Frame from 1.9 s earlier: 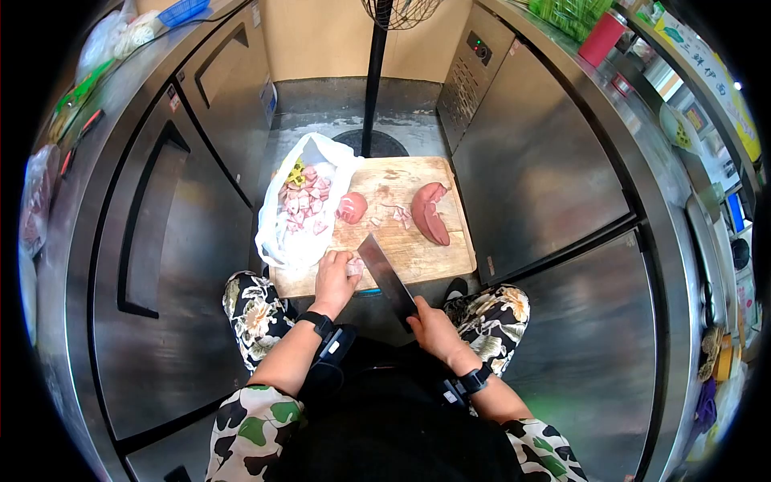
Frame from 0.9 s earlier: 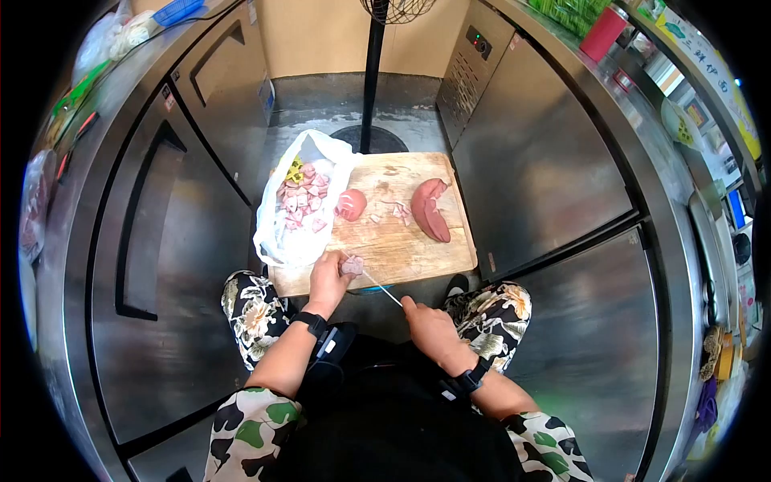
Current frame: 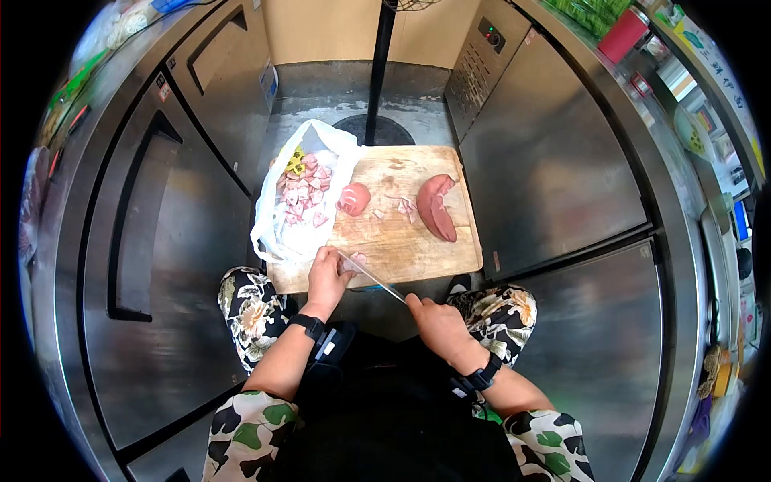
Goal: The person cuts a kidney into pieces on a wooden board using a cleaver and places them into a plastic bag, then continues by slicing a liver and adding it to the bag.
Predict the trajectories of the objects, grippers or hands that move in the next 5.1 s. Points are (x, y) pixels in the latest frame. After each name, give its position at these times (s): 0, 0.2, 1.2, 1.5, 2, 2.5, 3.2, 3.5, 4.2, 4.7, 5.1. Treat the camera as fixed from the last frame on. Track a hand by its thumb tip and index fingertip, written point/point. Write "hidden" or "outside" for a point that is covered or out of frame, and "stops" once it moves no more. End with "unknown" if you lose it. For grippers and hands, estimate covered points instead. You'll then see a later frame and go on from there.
steel cleaver with wooden handle: (375, 278) (376, 279) (377, 266) (388, 257) (406, 265) (390, 276) (375, 286) (369, 277) (436, 263) (445, 259) (474, 248)
small pink kidney piece: (354, 261) (354, 261) (350, 261) (357, 265) (354, 266) (353, 267) (353, 265) (350, 270) (359, 250) (316, 190) hidden
left hand: (354, 275)/(342, 265) (354, 274)/(342, 264) (351, 268)/(343, 251) (360, 248)/(364, 235) (314, 203)/(314, 198) (348, 274)/(347, 260) (350, 276)/(343, 267) (353, 277)/(343, 268) (356, 254)/(356, 242) (322, 196)/(315, 183) (356, 209)/(351, 191)
right hand: (421, 313)/(416, 306) (421, 313)/(415, 306) (411, 305)/(413, 293) (410, 307)/(410, 282) (415, 306)/(415, 285) (409, 321)/(411, 305) (409, 327)/(406, 317) (398, 316)/(397, 302) (446, 302)/(445, 287) (453, 296)/(450, 284) (471, 281)/(471, 272)

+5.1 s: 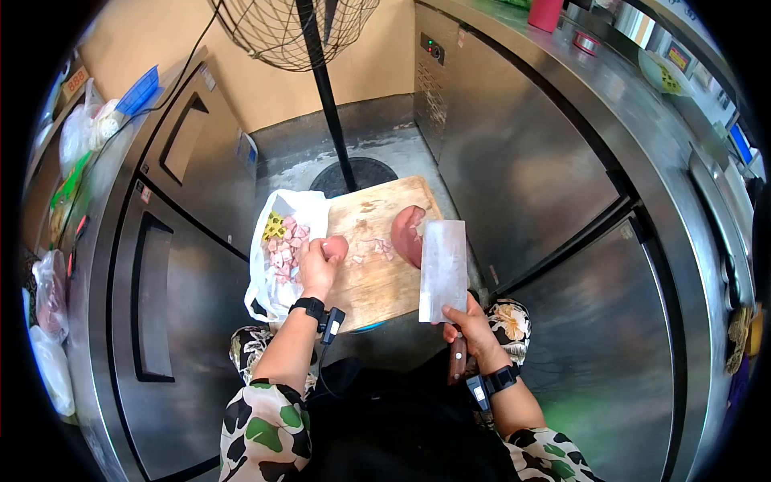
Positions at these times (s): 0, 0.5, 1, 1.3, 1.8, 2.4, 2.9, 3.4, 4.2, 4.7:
steel cleaver with wooden handle: (443, 274) (445, 275) (420, 291) (417, 296) (396, 306) (395, 310) (393, 301) (374, 299) (371, 298) (395, 284)
rounded pink kidney chunk: (335, 248) (338, 274) (349, 306) (338, 293) (345, 296) (356, 298) (353, 300) (351, 297) (340, 292) (350, 297)
left hand: (333, 260)/(324, 244) (344, 284)/(337, 271) (350, 318)/(347, 297) (345, 309)/(338, 285) (344, 296)/(336, 277) (357, 307)/(353, 289) (355, 305)/(350, 286) (353, 308)/(348, 290) (342, 292)/(339, 282) (360, 304)/(350, 281)
right hand: (445, 307)/(446, 297) (445, 310)/(447, 298) (428, 330)/(430, 311) (426, 335)/(428, 315) (410, 342)/(409, 323) (415, 347)/(420, 336) (415, 341)/(417, 331) (410, 343)/(406, 332) (409, 340)/(408, 327) (412, 324)/(415, 313)

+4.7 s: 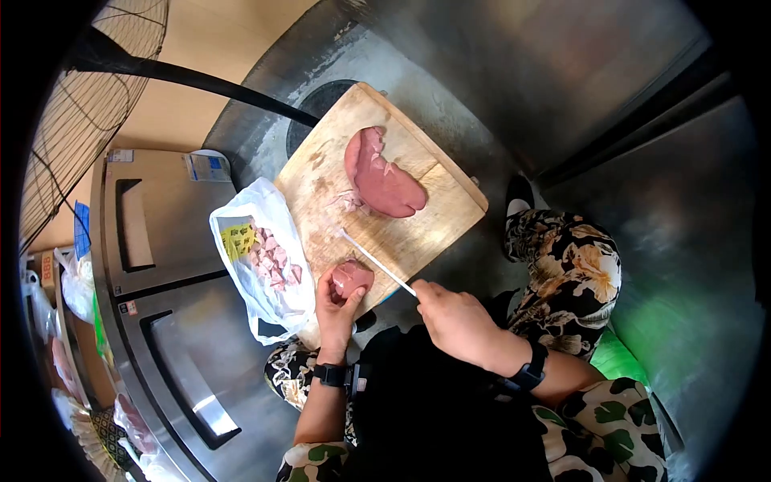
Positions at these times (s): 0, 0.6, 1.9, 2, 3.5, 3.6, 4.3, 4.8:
steel cleaver with wooden handle: (378, 264) (355, 268) (355, 263) (354, 267) (352, 305) (353, 304) (345, 312) (350, 307)
rounded pink kidney chunk: (352, 280) (331, 284) (342, 283) (342, 286) (341, 278) stops
left hand: (363, 289)/(339, 265) (316, 279)/(342, 272) (350, 294)/(332, 271) (352, 296)/(332, 273) (349, 304)/(335, 293) stops
right hand: (423, 312)/(424, 294) (406, 321)/(404, 294) (412, 311)/(412, 298) (411, 314)/(410, 300) (422, 345)/(405, 327) (422, 345)/(405, 326) (410, 353)/(394, 338) (415, 348)/(401, 334)

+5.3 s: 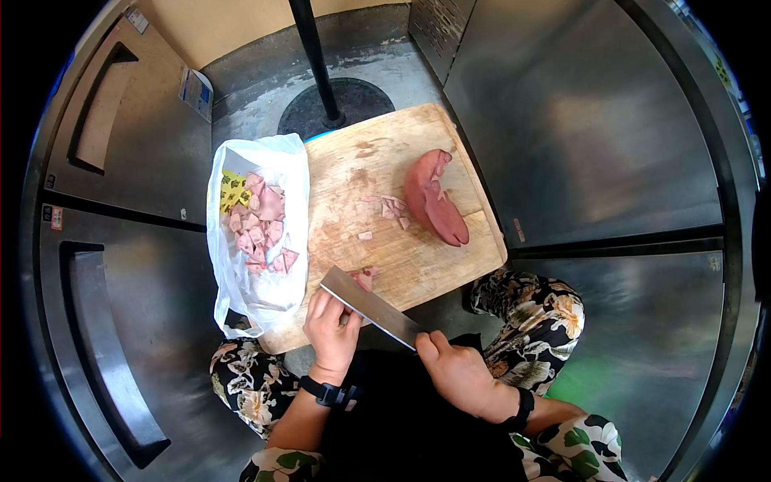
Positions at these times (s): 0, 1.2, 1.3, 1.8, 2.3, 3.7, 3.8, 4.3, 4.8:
steel cleaver with wooden handle: (372, 308) (332, 269) (329, 268) (371, 302) (371, 316) (360, 301) (364, 303) (350, 284) (346, 275)
rounded pink kidney chunk: (360, 281) (353, 305) (353, 304) (351, 304) (357, 286) (357, 283) (359, 284) (350, 302) (355, 304)
right hand: (432, 356)/(429, 345) (386, 311)/(382, 301) (390, 311)/(384, 300) (435, 355)/(430, 344) (438, 364)/(433, 351) (418, 345)/(420, 343) (425, 349)/(425, 345) (407, 330)/(406, 322) (410, 313)/(405, 302)

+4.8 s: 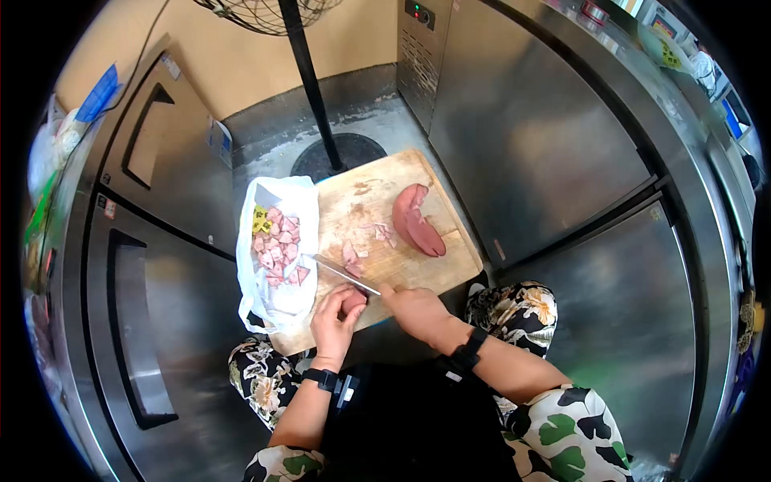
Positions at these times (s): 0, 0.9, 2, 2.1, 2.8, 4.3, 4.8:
steel cleaver with wooden handle: (347, 275) (388, 287) (369, 304) (368, 305) (361, 298) (342, 286) (361, 272)
left hand: (361, 305)/(350, 294) (360, 315)/(353, 297) (354, 315)/(350, 300) (354, 315)/(350, 300) (354, 312)/(347, 299) (356, 310)/(347, 299) (325, 268)/(336, 256)
right hand: (397, 305)/(392, 295) (430, 336)/(432, 326) (422, 344)/(420, 334) (422, 343)/(421, 334) (410, 338)/(410, 330) (394, 318)/(390, 308) (387, 317)/(380, 297)

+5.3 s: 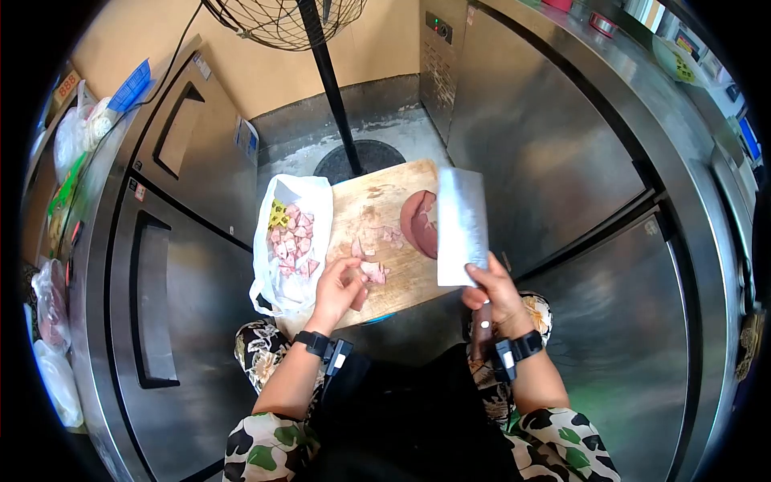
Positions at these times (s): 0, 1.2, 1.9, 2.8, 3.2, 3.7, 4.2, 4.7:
steel cleaver with wooden handle: (463, 231) (379, 290) (361, 301) (364, 296) (361, 293) (359, 288) (348, 279) (345, 279)
left hand: (365, 278)/(358, 264) (359, 303)/(349, 285) (349, 307)/(346, 293) (351, 305)/(349, 288) (356, 303)/(349, 286) (358, 300)/(347, 286) stops
right hand: (470, 266)/(469, 254) (416, 333)/(417, 322) (408, 341)/(407, 331) (404, 337)/(405, 330) (400, 334)/(400, 325) (400, 327)/(397, 315) (385, 314)/(382, 301) (392, 311)/(387, 299)

